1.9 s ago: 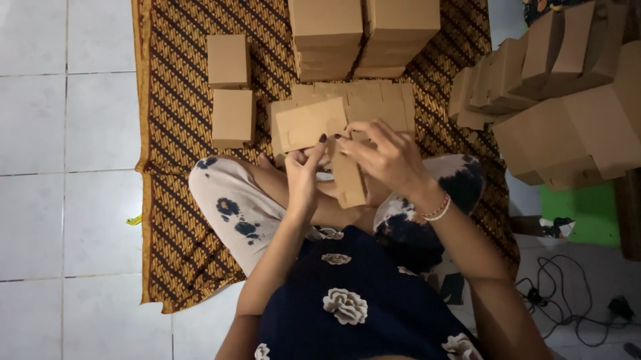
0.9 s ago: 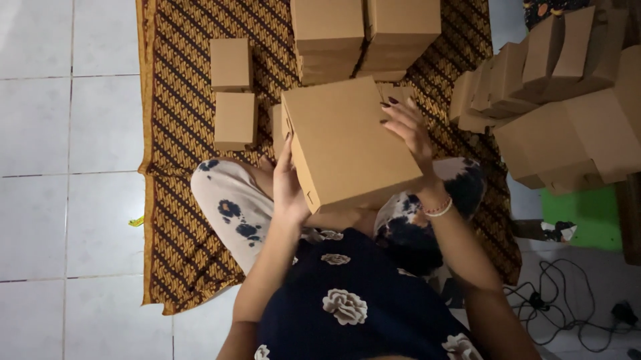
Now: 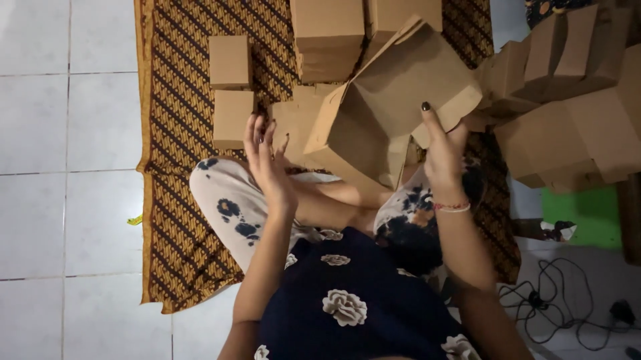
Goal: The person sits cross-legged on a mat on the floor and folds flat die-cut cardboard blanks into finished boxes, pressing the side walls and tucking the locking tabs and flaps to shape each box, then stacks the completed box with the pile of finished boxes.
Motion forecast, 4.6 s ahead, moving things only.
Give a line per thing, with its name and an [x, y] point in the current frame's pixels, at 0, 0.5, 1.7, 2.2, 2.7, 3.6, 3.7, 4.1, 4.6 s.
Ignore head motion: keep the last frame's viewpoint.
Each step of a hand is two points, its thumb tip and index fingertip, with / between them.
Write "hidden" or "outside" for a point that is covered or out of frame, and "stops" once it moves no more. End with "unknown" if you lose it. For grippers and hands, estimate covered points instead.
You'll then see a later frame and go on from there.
brown cardboard box: [386, 108] [373, 115] [344, 134] [339, 136] [333, 137] [343, 155] [343, 159] [337, 159] [349, 169]
left hand: [264, 139]/[253, 117] [314, 161]/[305, 144] [307, 134]/[286, 121] [304, 128]/[286, 120] [310, 138]/[295, 126] [294, 152]/[286, 111] [297, 157]/[287, 113] [301, 160]/[281, 121] [316, 172]/[300, 137]
right hand: [422, 104]/[442, 98] [404, 114]/[430, 102] [398, 153]/[393, 142] [393, 163]/[379, 153] [363, 179]/[362, 162] [371, 178]/[360, 195] [370, 181]/[361, 195] [362, 195]/[373, 164] [385, 167]/[389, 140]

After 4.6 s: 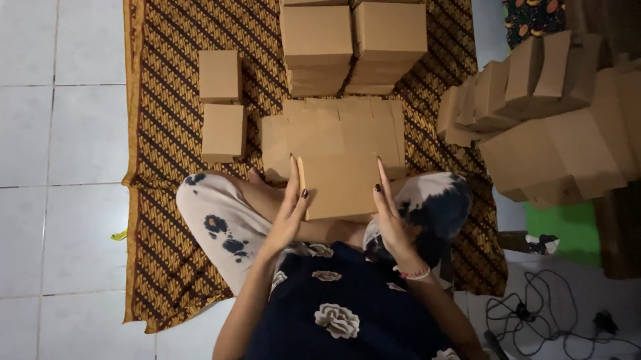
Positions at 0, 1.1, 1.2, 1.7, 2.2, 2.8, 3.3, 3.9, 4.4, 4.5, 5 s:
brown cardboard box: [340, 185] outside outside outside outside outside stops
left hand: [308, 189]/[292, 155] [314, 205]/[310, 194] [315, 204]/[311, 194] [314, 201]/[312, 191] [314, 202]/[311, 192] [314, 202]/[310, 192] [317, 207]/[315, 198] stops
right hand: [375, 184]/[380, 157] outside outside outside outside outside [366, 137]/[378, 119] [385, 152]/[410, 137] [391, 138]/[398, 140] [393, 138]/[397, 141] [393, 136]/[395, 129]

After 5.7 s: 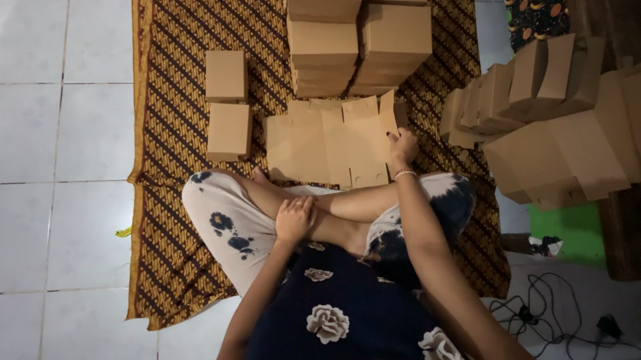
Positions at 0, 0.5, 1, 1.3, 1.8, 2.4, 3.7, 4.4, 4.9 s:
die-cut cardboard box blank: [337, 144] [333, 144] [332, 138] [338, 154] [309, 177] [355, 217] [331, 190] [323, 201] [326, 200]
left hand: [315, 206]/[313, 201] [315, 206]/[313, 203] [314, 206]/[312, 203] [318, 203]/[317, 186] [307, 214]/[311, 199] [322, 229]/[347, 216] [321, 212]/[302, 216] [334, 220]/[337, 212] [335, 221]/[339, 210]
right hand: [389, 134]/[393, 138] [389, 137]/[388, 119] [394, 140]/[407, 123] [401, 160]/[404, 146] [324, 240]/[309, 222] [372, 203]/[374, 187] [379, 198]/[393, 212] [346, 204]/[361, 214] [345, 207]/[360, 213]

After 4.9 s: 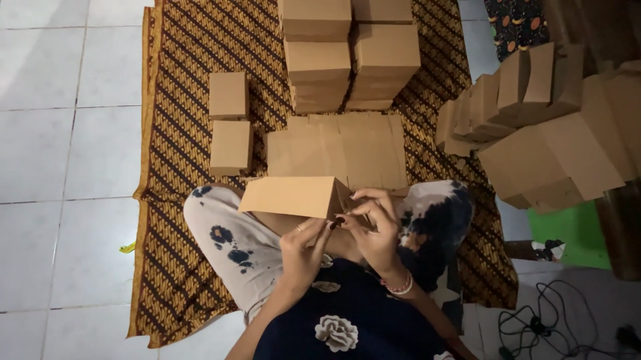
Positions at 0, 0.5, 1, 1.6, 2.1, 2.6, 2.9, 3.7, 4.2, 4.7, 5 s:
die-cut cardboard box blank: [314, 201] [317, 201] [312, 196] [316, 187] [311, 212] [328, 189] [333, 195] [339, 189] [338, 189] [334, 200] [335, 200]
left hand: [330, 228]/[333, 217] [334, 226]/[336, 218] [323, 218]/[322, 204] [339, 217]/[335, 195] [327, 224]/[323, 212] [280, 201]/[285, 193] [300, 216]/[290, 202] [348, 243]/[347, 232] [357, 238]/[352, 228] [363, 241]/[360, 223] [362, 227]/[353, 244]
right hand: [338, 212]/[353, 218] [339, 214]/[352, 221] [349, 211]/[348, 210] [344, 205]/[345, 204] [366, 197]/[368, 205] [392, 189]/[393, 199] [388, 199]/[392, 172] [328, 245]/[338, 221] [335, 224]/[342, 220] [357, 213]/[362, 214] [359, 209]/[364, 210]

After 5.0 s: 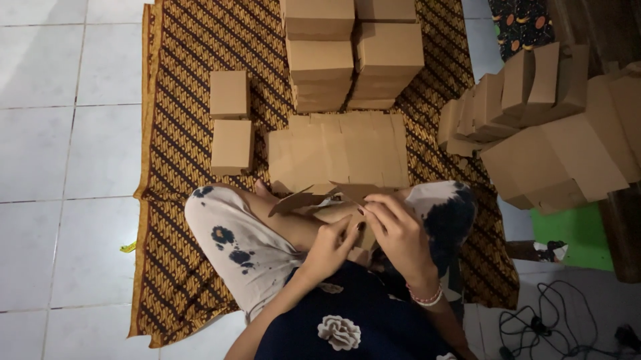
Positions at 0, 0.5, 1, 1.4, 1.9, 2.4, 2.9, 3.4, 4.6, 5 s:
die-cut cardboard box blank: [335, 199] [334, 203] [334, 201] [333, 200] [332, 198] [330, 198] [328, 197] [324, 187] [324, 183] [331, 186]
left hand: [363, 226]/[354, 243] [367, 225]/[369, 215] [359, 219]/[362, 219] [353, 221]/[355, 221] [362, 237]/[354, 220] [362, 234]/[360, 218] [357, 230]/[352, 216] [354, 222]/[346, 209] [364, 199]/[363, 211] [373, 217]/[361, 215]
right hand: [360, 208]/[365, 209] [363, 209]/[364, 208] [359, 211]/[363, 211] [354, 211]/[359, 211] [358, 210]/[363, 210] [356, 211]/[362, 214] [359, 209]/[359, 207] [363, 205]/[361, 206] [356, 209]/[350, 196] [357, 201]/[348, 196]

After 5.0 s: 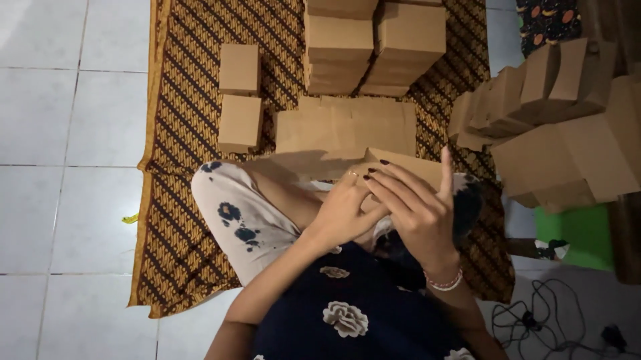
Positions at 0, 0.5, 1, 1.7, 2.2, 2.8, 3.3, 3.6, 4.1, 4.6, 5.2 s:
die-cut cardboard box blank: [351, 167] [362, 171] [369, 189] [368, 192] [370, 163] [335, 187] stops
left hand: [392, 201]/[378, 199] [368, 203]/[375, 181] [322, 154]/[352, 177] [330, 174]/[336, 184] [348, 173]/[353, 165] [353, 185]/[353, 175] [349, 183]/[348, 174] [308, 188]/[309, 179] [295, 189]/[297, 180] [309, 182]/[308, 173] [353, 169]/[345, 161]
right hand: [378, 183]/[369, 178] [398, 185]/[390, 185] [399, 189]/[393, 190] [405, 184]/[401, 188] [412, 167]/[406, 170] [392, 166]/[390, 167] [386, 167]/[384, 167] [387, 169]/[386, 167] [386, 168]/[385, 168] [382, 172]/[379, 169] [369, 175]/[368, 178]

